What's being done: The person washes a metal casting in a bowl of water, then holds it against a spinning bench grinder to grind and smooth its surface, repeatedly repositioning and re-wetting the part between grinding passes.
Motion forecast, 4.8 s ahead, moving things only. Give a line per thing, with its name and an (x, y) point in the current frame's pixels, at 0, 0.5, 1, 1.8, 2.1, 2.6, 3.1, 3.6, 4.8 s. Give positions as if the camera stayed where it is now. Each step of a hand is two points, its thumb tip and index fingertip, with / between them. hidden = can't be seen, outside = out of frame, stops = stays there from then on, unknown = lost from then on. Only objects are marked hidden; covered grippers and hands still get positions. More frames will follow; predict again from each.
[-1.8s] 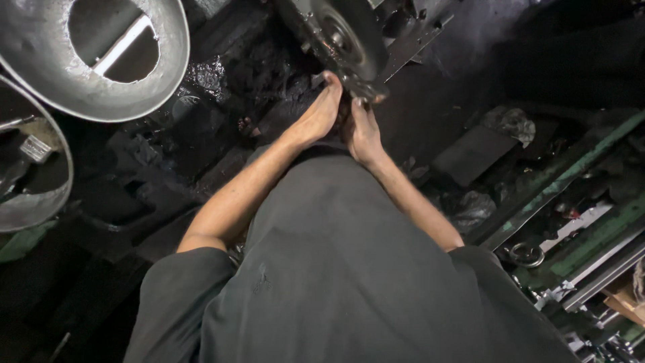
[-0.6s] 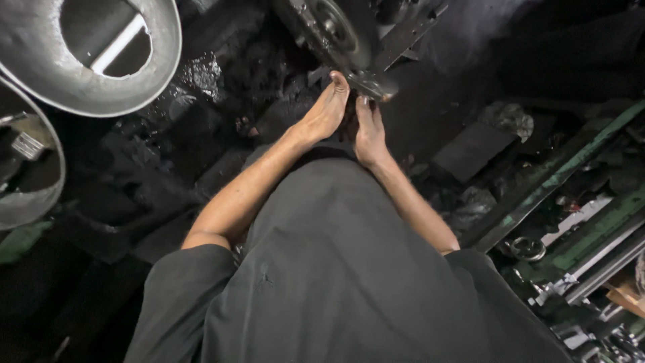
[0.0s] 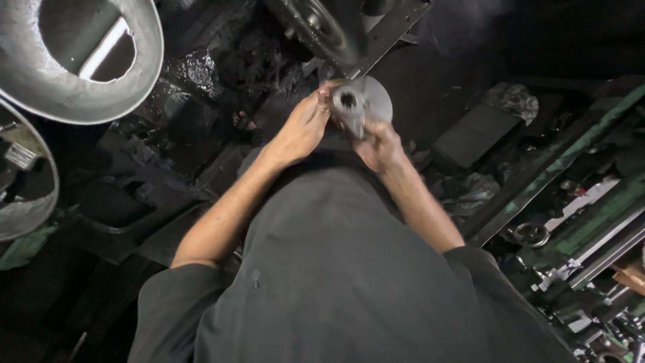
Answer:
gray metal casting with shaft: (361, 108) (350, 80) (367, 130) (334, 77) (349, 75) (374, 112) (335, 72) (389, 99) (313, 77)
left hand: (328, 93)/(348, 87) (334, 79)/(342, 67) (342, 109)/(378, 96) (318, 79)/(324, 59) (332, 78)/(336, 52) (346, 129)/(363, 97) (312, 73)/(322, 73) (364, 120)/(365, 87) (308, 81)/(305, 64)
right hand: (365, 121)/(346, 108) (362, 81)/(337, 74) (363, 164)/(360, 119) (345, 83)/(325, 69) (359, 82)/(333, 73) (371, 138)/(369, 89) (333, 81)/(321, 66) (420, 102)/(375, 85) (335, 66)/(331, 100)

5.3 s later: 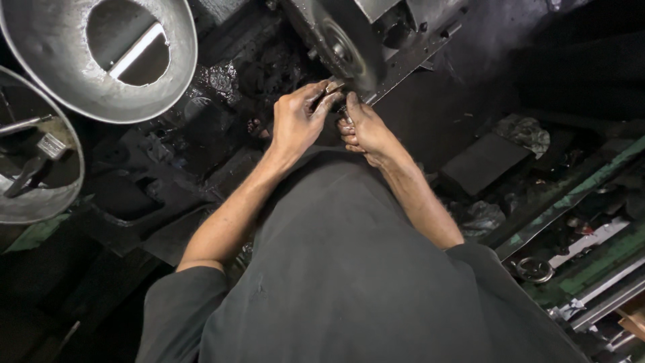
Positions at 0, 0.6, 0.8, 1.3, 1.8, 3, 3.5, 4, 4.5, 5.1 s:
gray metal casting with shaft: (334, 95) (343, 96) (349, 102) (336, 105) (345, 102) (340, 97) (359, 103) (350, 117) (336, 92) (342, 91)
left hand: (330, 97)/(329, 80) (346, 96)/(344, 84) (355, 104)/(349, 89) (333, 109)/(333, 92) (345, 99)/(340, 89) (339, 102)/(340, 84) (357, 104)/(355, 95) (347, 129)/(349, 106) (331, 100)/(329, 86) (346, 93)/(338, 82)
right hand: (352, 91)/(348, 119) (363, 97)/(355, 115) (368, 104)/(358, 120) (357, 101)/(356, 131) (362, 100)/(363, 131) (362, 96)/(362, 127) (379, 100)/(375, 133) (368, 116)/(367, 145) (354, 94)/(357, 126) (358, 96)/(355, 120)

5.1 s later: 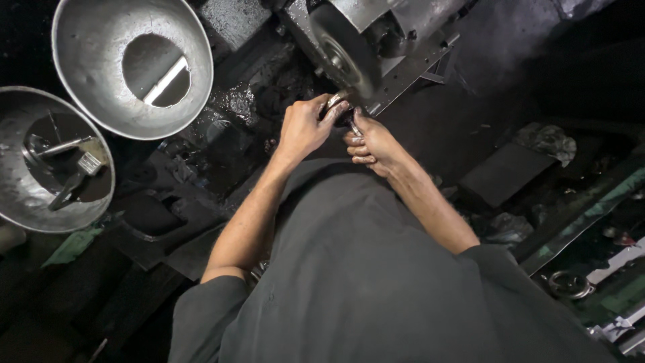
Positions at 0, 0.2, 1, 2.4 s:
gray metal casting with shaft: (343, 104) (348, 109) (346, 119) (337, 106)
left hand: (345, 105)/(338, 95) (352, 109)/(348, 99) (341, 130)/(340, 115) (339, 112)/(335, 99)
right hand: (359, 108)/(357, 131) (366, 114)/(364, 135) (369, 116)/(361, 145) (359, 109)/(360, 136)

